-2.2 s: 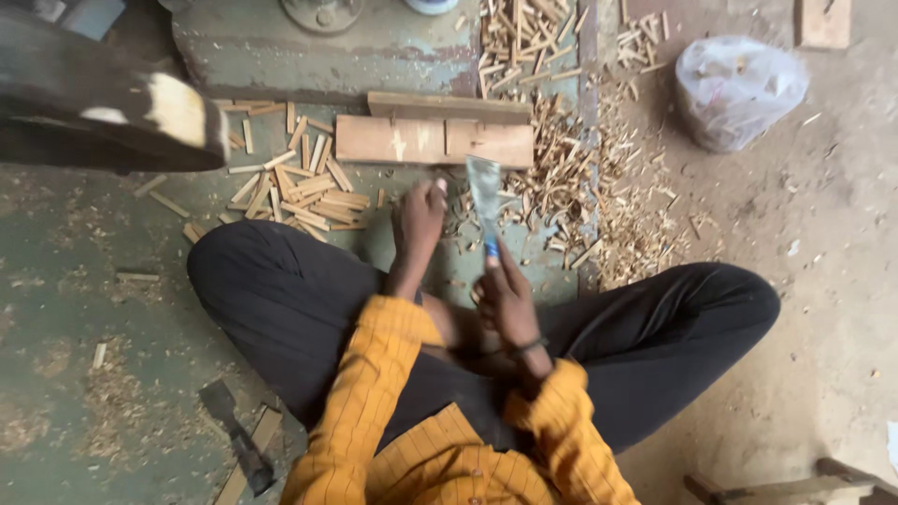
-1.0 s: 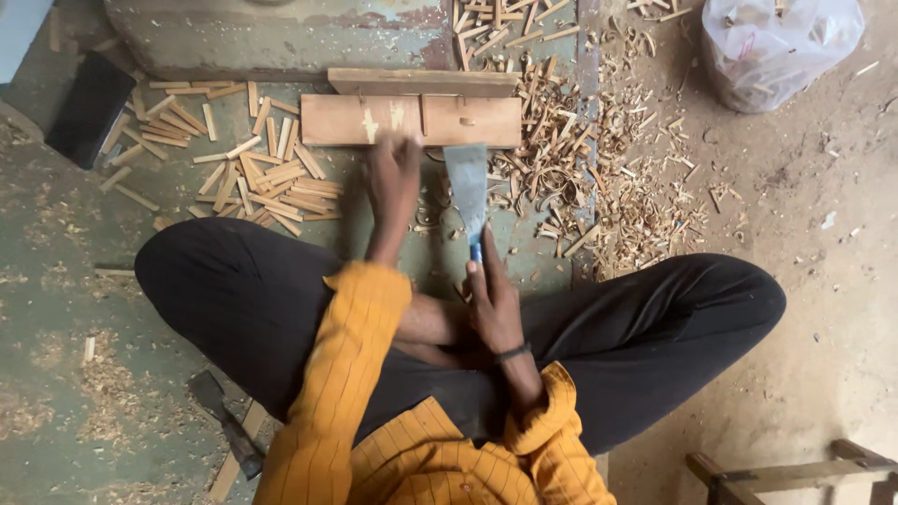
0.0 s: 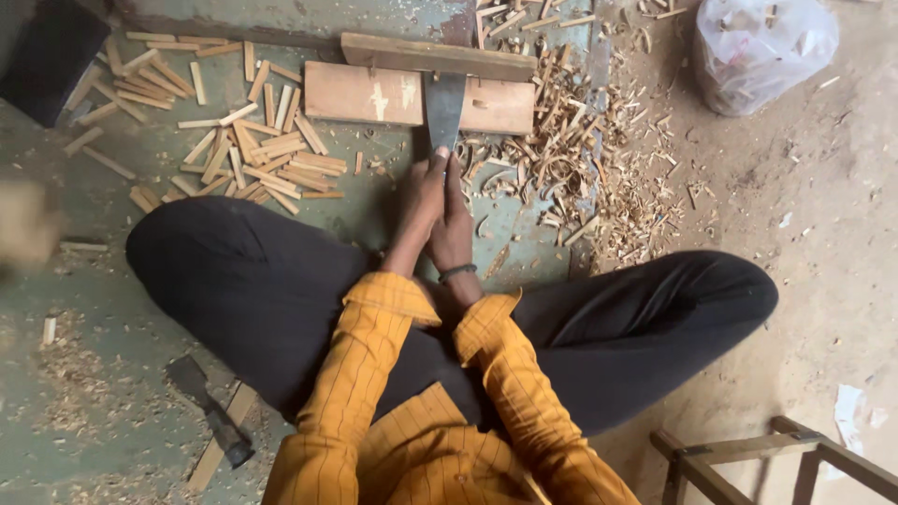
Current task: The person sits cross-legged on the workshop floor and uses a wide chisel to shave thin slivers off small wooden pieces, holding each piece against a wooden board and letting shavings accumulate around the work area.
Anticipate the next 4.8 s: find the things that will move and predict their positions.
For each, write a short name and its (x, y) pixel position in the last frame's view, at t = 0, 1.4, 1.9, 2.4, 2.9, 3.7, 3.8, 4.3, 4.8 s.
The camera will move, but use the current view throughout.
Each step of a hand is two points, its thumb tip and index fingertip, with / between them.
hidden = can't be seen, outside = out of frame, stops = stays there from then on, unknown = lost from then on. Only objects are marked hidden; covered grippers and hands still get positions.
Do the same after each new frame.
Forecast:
wide chisel with blue collar: (443, 129) (557, 212) (544, 212) (542, 210) (580, 183) (487, 182) (460, 180) (450, 168) (444, 125)
small wooden strip: hidden hidden hidden hidden (400, 94) (428, 90) (428, 90) (428, 90) hidden
left hand: (443, 148)/(447, 169) (287, 53)/(277, 42) unknown
right hand: (428, 193)/(456, 150) (550, 268)/(553, 233) (538, 269)/(539, 241) (537, 260)/(520, 272) (565, 244)/(572, 211) (491, 240)/(508, 200) (465, 236)/(482, 197) (453, 233)/(467, 191) (437, 187)/(459, 146)

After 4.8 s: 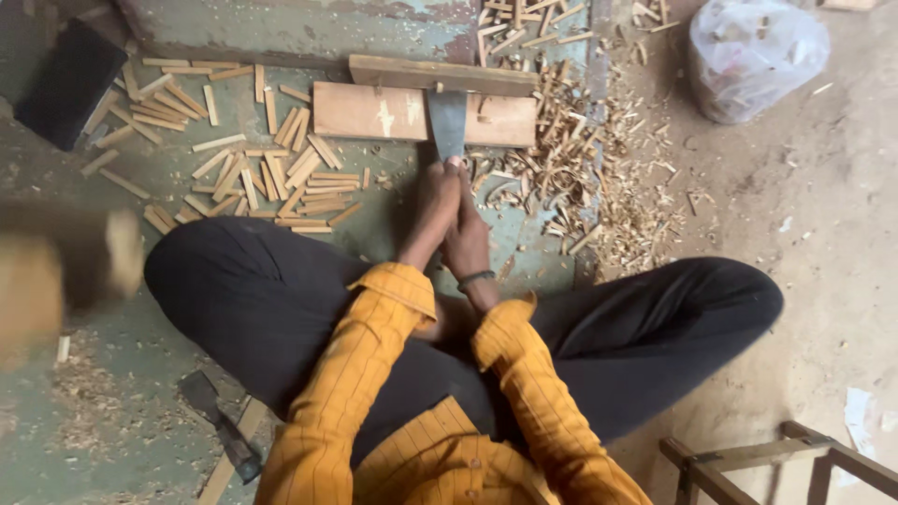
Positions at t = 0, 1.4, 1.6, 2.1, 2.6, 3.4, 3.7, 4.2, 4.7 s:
wide chisel with blue collar: (449, 143) (487, 211) (472, 202) (448, 186) (478, 198) (485, 196) (469, 187) (454, 183) (449, 150)
left hand: (453, 158)/(459, 175) (431, 102)/(422, 101) (416, 122)/(413, 127) (449, 208)/(455, 227) (428, 138)/(421, 130) (429, 116)/(424, 119) (424, 130)/(421, 149) (456, 203)/(468, 220) (453, 168)/(452, 188)
right hand: (444, 202)/(464, 162) (485, 268)/(502, 231) (472, 262)/(490, 223) (452, 251)/(467, 210) (477, 259)/(492, 221) (483, 258)/(501, 220) (469, 252)/(486, 212) (462, 253)/(473, 211) (449, 224)/(467, 183)

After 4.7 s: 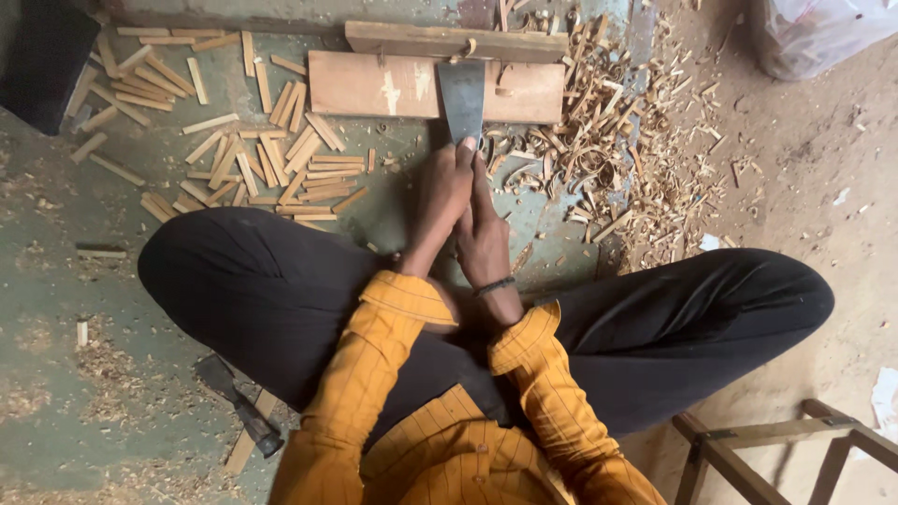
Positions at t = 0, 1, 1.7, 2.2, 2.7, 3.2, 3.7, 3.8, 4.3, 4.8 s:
wide chisel with blue collar: (464, 121) (469, 154) (466, 114) (525, 214) (510, 210) (493, 188) (464, 150) (464, 145) (482, 144) (540, 204)
left hand: (469, 141)/(467, 161) (473, 168)/(472, 185) (474, 127)/(472, 139) (446, 74)/(450, 70) (445, 74)/(440, 70) (444, 83)/(436, 75) (468, 171)/(474, 188) (468, 165)/(474, 180) (441, 107)/(438, 129) (447, 77)/(436, 80)
right hand: (462, 206)/(484, 159) (468, 231)/(485, 187) (465, 188)/(485, 148) (521, 280)/(526, 244) (508, 274)/(514, 238) (491, 253)/(512, 211) (463, 225)/(483, 177) (461, 223)/(484, 174) (484, 210)/(483, 181) (532, 272)/(535, 238)

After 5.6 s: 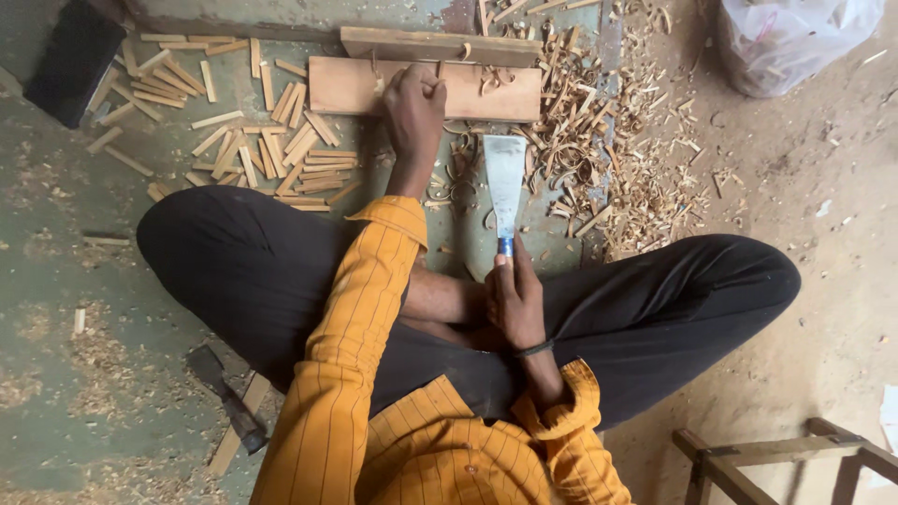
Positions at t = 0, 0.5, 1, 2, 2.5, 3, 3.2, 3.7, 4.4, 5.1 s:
wide chisel with blue collar: (505, 199) (458, 155) (456, 154) (538, 197) (516, 200) (475, 177) (452, 162) (452, 126) (569, 207) (567, 157)
small wooden strip: (438, 73) (437, 81) (437, 81) (437, 81) (437, 81) (437, 81) (437, 81) (439, 77) (440, 72) (515, 219)
left hand: (442, 84)/(431, 84) (458, 178)/(476, 192) (461, 175)/(469, 190) (432, 85)/(434, 81) (435, 112)/(421, 85) (431, 139)/(424, 128) (454, 182)/(467, 196) (454, 153)/(464, 176) (439, 90)/(425, 79) (489, 218)/(488, 211)
right hand: (500, 258)/(509, 225) (461, 224)/(477, 183) (450, 226)/(469, 176) (530, 257)/(525, 234) (513, 260)/(511, 233) (478, 240)/(498, 200) (458, 225)/(474, 186) (443, 203)/(468, 160) (544, 281)/(552, 245) (525, 221)/(540, 206)

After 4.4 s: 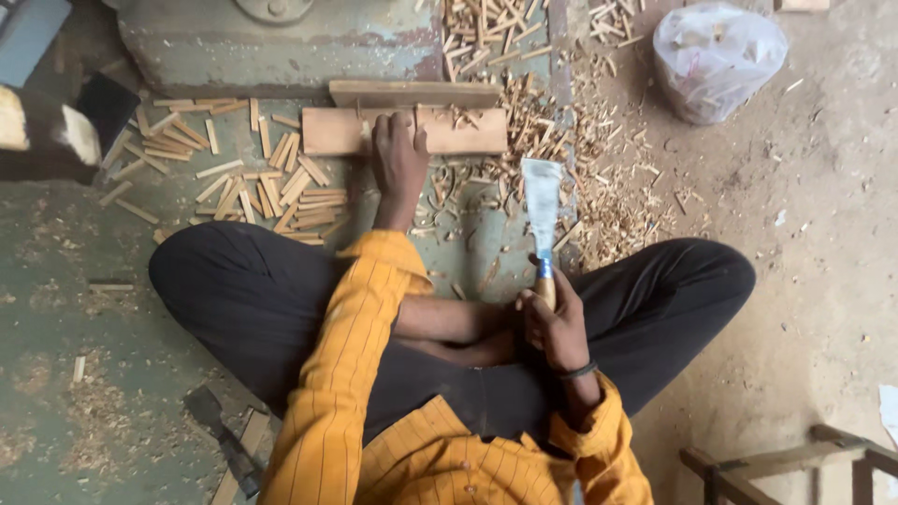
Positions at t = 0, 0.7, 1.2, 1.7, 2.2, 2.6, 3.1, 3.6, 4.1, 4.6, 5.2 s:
wide chisel with blue collar: (542, 224) (535, 182) (562, 191) (563, 187) (558, 187) (565, 188) (563, 188) (562, 192) (566, 194) (564, 192) (505, 184)
small wooden strip: (417, 118) (492, 237) hidden hidden hidden hidden hidden hidden hidden hidden hidden
small wooden strip: (264, 137) (264, 137) hidden hidden hidden hidden (376, 130) (425, 135) (437, 137) (529, 151) (417, 126)
left hand: (417, 134)/(404, 126) (470, 239)/(468, 233) (335, 95)/(325, 75) (264, 143)/(262, 141) (282, 140)/(276, 128) (279, 140)/(264, 132) (369, 143)/(368, 135) (425, 155)/(423, 147) (442, 155)/(440, 151) (505, 154)/(508, 147) (419, 145)/(412, 131)
right hand: (527, 294)/(531, 261) (504, 241)/(517, 228) (518, 244)/(534, 227) (530, 238)/(533, 229) (529, 241)/(531, 232) (536, 244)/(536, 235) (534, 246)/(532, 242) (534, 250)/(533, 243) (536, 253)/(538, 239) (534, 249)/(536, 241) (502, 250)/(511, 221)

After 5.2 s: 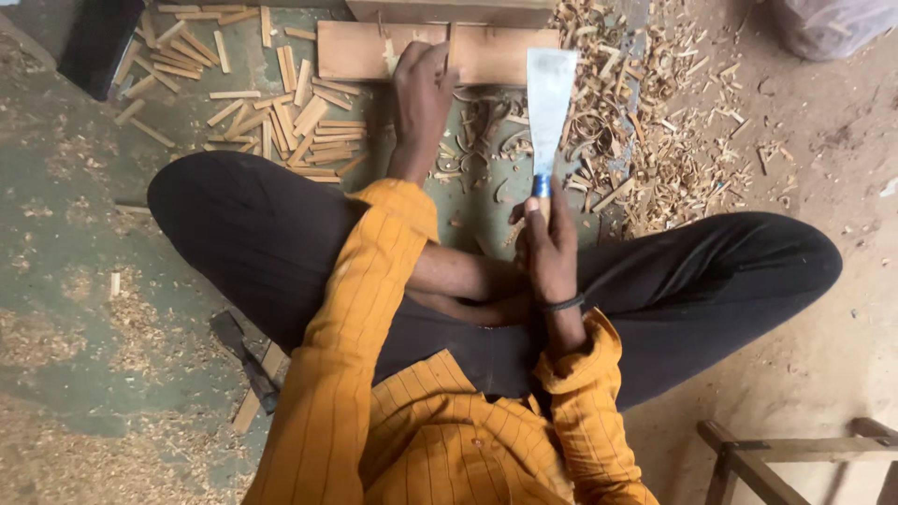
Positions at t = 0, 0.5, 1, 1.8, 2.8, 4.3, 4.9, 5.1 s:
wide chisel with blue collar: (547, 123) (476, 129) (477, 133) (472, 82) (487, 143) (464, 122) (490, 112) (542, 181)
left hand: (452, 69)/(446, 50) (471, 162)/(494, 177) (475, 164)/(498, 180) (474, 106)/(481, 139) (442, 53)/(431, 58) (471, 146)/(481, 164) (455, 100)/(458, 115) (439, 75)/(445, 62)
right hand: (534, 203)/(550, 169) (479, 206)/(497, 170) (480, 205)/(496, 166) (463, 160)/(483, 122) (484, 213)/(507, 172) (454, 193)/(478, 144) (493, 179)/(480, 163) (538, 239)/(525, 232)

